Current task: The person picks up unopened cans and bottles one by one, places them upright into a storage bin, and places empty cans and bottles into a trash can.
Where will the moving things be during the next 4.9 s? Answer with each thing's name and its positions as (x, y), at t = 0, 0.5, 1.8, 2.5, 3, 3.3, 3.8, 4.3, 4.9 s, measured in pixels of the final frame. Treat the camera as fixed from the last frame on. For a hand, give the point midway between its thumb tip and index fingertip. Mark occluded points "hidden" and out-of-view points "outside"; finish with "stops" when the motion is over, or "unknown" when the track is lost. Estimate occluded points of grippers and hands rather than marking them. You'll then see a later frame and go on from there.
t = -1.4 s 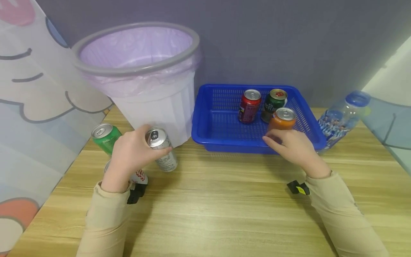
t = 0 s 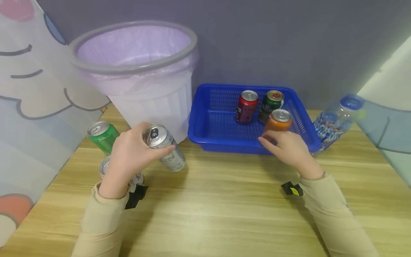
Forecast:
tall slim silver can: (166, 148) (172, 148) (223, 147) (238, 147) (236, 141) (236, 135) (233, 121) (233, 120) (239, 122)
left hand: (160, 142) (168, 142) (225, 141) (242, 141) (239, 133) (238, 125) (229, 110) (229, 111) (239, 115)

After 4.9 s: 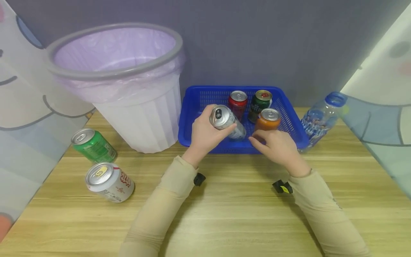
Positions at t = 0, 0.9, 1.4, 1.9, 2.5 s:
tall slim silver can: (229, 123) (239, 121) (239, 123) (241, 122) (243, 121)
left hand: (229, 116) (243, 113) (245, 115) (246, 111) (249, 108)

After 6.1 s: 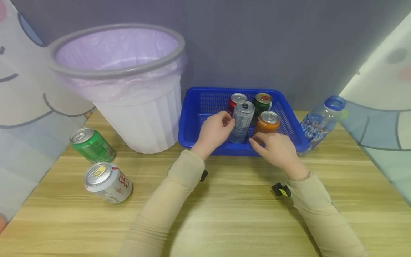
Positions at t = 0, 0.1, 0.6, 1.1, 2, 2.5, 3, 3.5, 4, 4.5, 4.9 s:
left hand: (234, 120) (232, 123) (220, 138) (218, 148) (214, 157) (200, 171) (176, 169) (159, 165) (123, 163) (107, 176) (106, 179)

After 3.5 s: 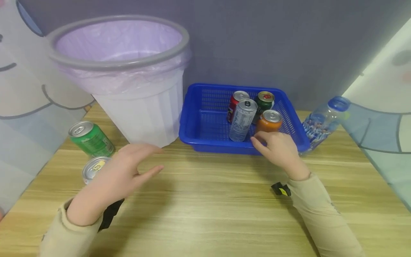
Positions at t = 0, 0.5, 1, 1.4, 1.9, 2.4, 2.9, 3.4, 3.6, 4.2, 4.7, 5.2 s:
white can with red lettering: (105, 175) (105, 175) (105, 175) (110, 177) (108, 176) (110, 176) (112, 176) (115, 174) (117, 175) (118, 170) (117, 170) (121, 165)
left hand: (161, 162) (124, 159) (107, 171) (105, 175) (102, 177) (104, 177) (105, 178) (110, 176) (111, 177) (115, 170) (112, 169) (118, 161)

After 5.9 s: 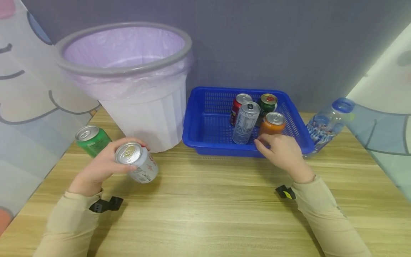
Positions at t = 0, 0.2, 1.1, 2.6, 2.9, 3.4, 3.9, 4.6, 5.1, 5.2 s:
white can with red lettering: (137, 163) (142, 164) (157, 163) (196, 166) (204, 168) (211, 170) (210, 164) (209, 128) (208, 117) (209, 112)
left hand: (137, 160) (142, 160) (159, 159) (204, 165) (212, 168) (220, 171) (219, 162) (220, 116) (219, 103) (220, 97)

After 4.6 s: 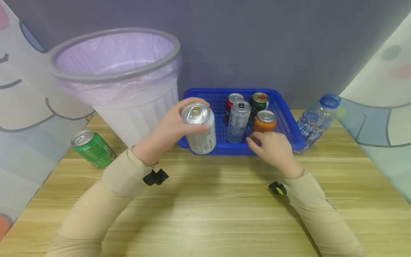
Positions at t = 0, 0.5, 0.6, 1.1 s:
white can with red lettering: (199, 128) (198, 118) (199, 112) (202, 96)
left hand: (209, 116) (208, 104) (209, 98) (210, 77)

